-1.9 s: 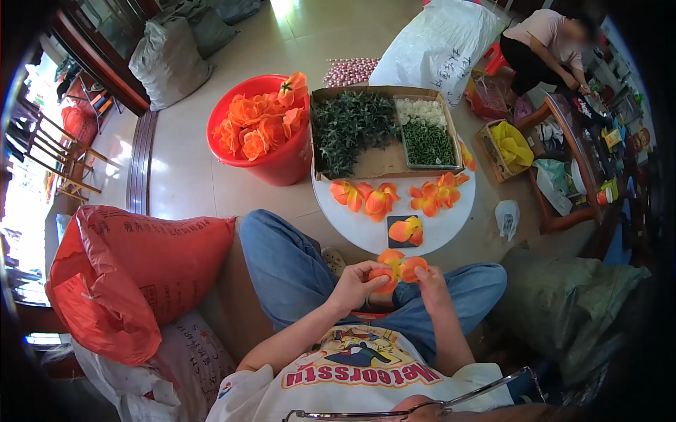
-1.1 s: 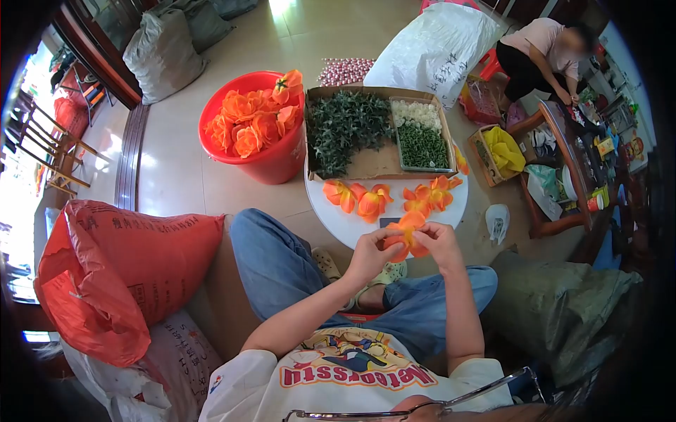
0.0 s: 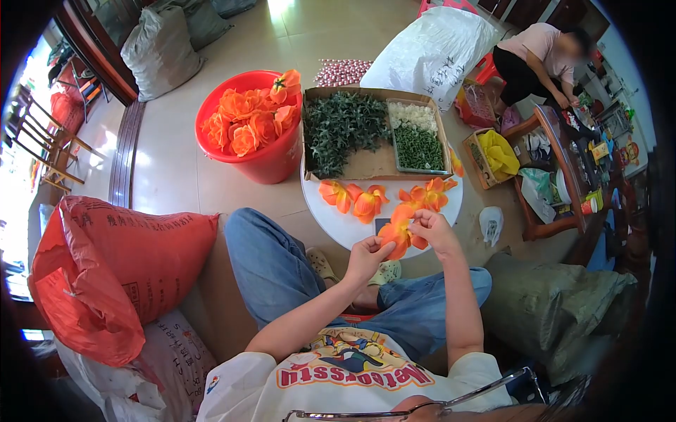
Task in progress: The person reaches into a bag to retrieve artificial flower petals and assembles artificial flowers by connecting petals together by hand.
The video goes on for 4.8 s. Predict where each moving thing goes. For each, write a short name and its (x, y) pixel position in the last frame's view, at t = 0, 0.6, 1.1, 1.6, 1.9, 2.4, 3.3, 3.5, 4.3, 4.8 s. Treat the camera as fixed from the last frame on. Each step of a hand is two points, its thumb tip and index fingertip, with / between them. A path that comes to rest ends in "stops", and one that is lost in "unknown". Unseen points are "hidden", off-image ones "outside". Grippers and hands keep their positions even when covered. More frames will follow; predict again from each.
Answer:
left hand: (392, 243)/(391, 244) (391, 244)/(388, 246) (364, 260)/(362, 255) (70, 328)/(71, 327) (87, 309)/(84, 304) (86, 295)/(85, 293) (86, 293)/(84, 293) (89, 290)/(83, 290) (66, 283)/(68, 283) (54, 312)/(53, 303)
right hand: (409, 227)/(408, 219) (419, 227)/(423, 218) (406, 233)/(410, 229) (400, 233)/(405, 226) (398, 233)/(405, 227) (396, 233)/(403, 228) (394, 238)/(400, 232) stops

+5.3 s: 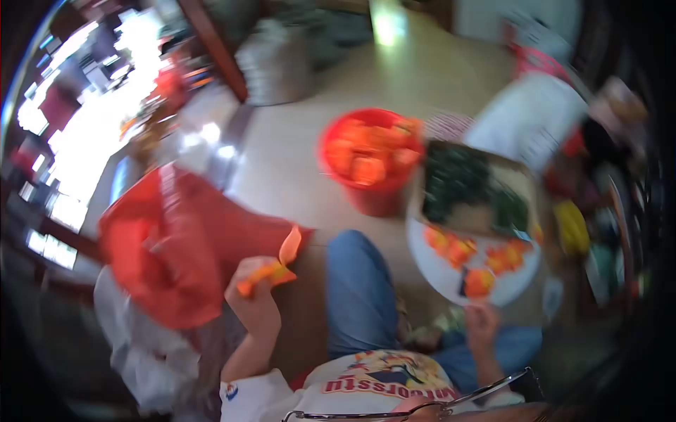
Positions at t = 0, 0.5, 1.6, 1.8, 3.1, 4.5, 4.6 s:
large orange fabric petal layer: (275, 268) (464, 327) (491, 268) (488, 276) stops
left hand: (269, 270)/(269, 263) (446, 339)/(464, 334) (483, 261)/(481, 257) (477, 269)/(475, 266) (483, 277)/(488, 264) (485, 282)/(487, 274) (485, 282)/(486, 275)
right hand: (467, 311)/(466, 308) (467, 327)/(458, 325) (499, 270)/(496, 264) (493, 278)/(492, 274) (496, 276)/(495, 276) (477, 196)/(479, 195) (481, 199)/(484, 198)

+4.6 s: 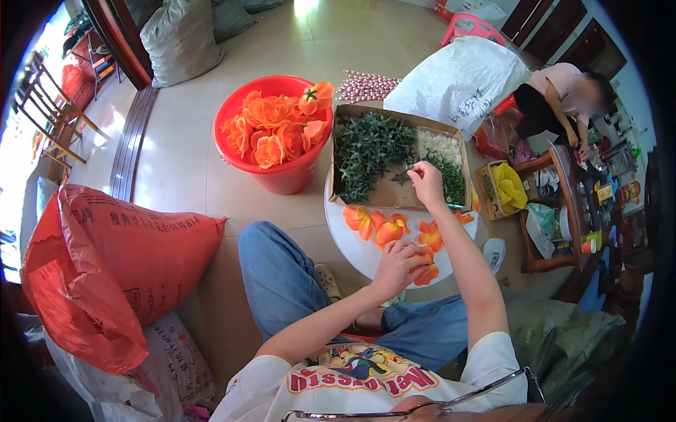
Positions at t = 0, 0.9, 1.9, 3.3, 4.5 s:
orange artificial rose head: (423, 267) (424, 271) (424, 265) (473, 269) (248, 146)
green star-shaped calyx: (405, 172) (424, 265) (422, 264) hidden hidden
left hand: (425, 270)/(425, 262) (420, 271)/(421, 258) (419, 272)/(421, 258) (414, 273)/(415, 259) (238, 156)/(232, 147)
right hand: (409, 172)/(412, 171) (433, 268)/(430, 262) (430, 267)/(433, 262) (480, 269)/(470, 253) (455, 268)/(450, 266)

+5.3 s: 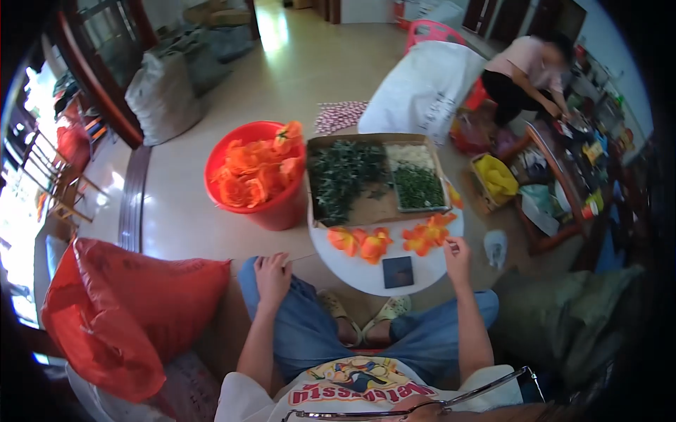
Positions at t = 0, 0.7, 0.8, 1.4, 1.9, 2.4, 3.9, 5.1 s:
small green plastic stem piece: hidden hidden hidden (427, 192) (420, 201) (426, 240) (405, 277) (401, 277)
right hand: (445, 244)/(447, 240) (430, 196)/(430, 195) (430, 194)/(428, 196) (427, 190)/(430, 188) (427, 196)/(424, 192) (431, 242)/(429, 240) (411, 277)/(416, 271) (432, 243)/(435, 238)

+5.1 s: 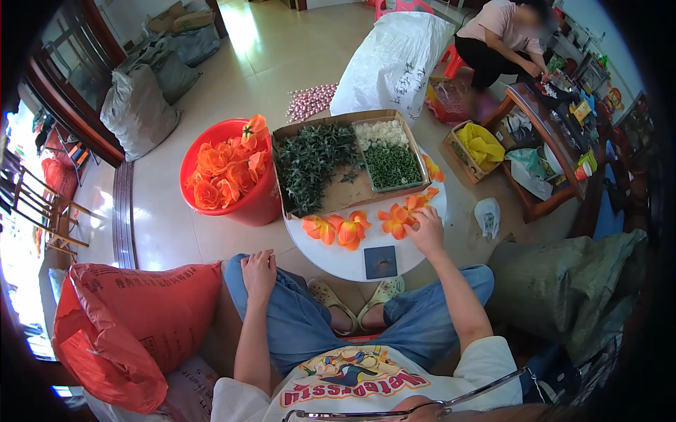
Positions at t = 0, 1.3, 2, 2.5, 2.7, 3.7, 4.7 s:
small orange-yellow petal layer: (415, 214) (387, 293) (385, 259) (386, 261) (385, 261) (391, 258) (390, 254)
small white plastic flower insert: hidden hidden hidden hidden hidden (371, 143) (391, 257)
left hand: (272, 257)/(271, 253) (382, 299)/(383, 293) (383, 259)/(379, 248) (383, 261)/(379, 249) (381, 261)/(379, 251) (386, 265)/(385, 258) (384, 267)/(384, 257)
right hand: (411, 222)/(414, 216) (403, 289)/(394, 285) (397, 257)/(397, 250) (396, 256)/(398, 247) (394, 256)/(395, 249) (372, 146)/(374, 141) (396, 262)/(397, 255)

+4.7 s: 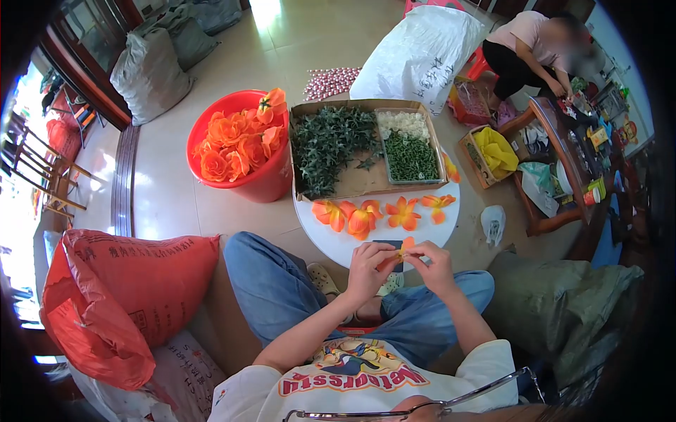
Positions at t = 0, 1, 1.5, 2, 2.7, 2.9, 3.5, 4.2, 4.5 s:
small orange-yellow petal layer: (404, 250) (392, 257) (389, 261) (394, 260) (395, 260) (395, 260) (395, 260) (395, 260) hidden
orange-yellow fabric petal layer: (331, 213) (331, 213) (331, 213) (328, 213) (338, 220) (349, 234) (399, 294) (398, 277) (397, 273)
left hand: (394, 262)/(396, 253) (385, 267)/(385, 253) (381, 271)/(377, 257) (339, 235)/(329, 227) (330, 230)/(329, 228) (344, 255)/(343, 253) (382, 300)/(385, 291) (394, 276)/(395, 263) (392, 275)/(391, 261)
right hand: (408, 259)/(410, 252) (399, 259)/(401, 253) (404, 257)/(404, 247) (414, 253)/(412, 244) (430, 253)/(428, 246) (420, 274)/(423, 257) (400, 297)/(406, 282) (404, 280)/(406, 276) (406, 273)/(407, 265)

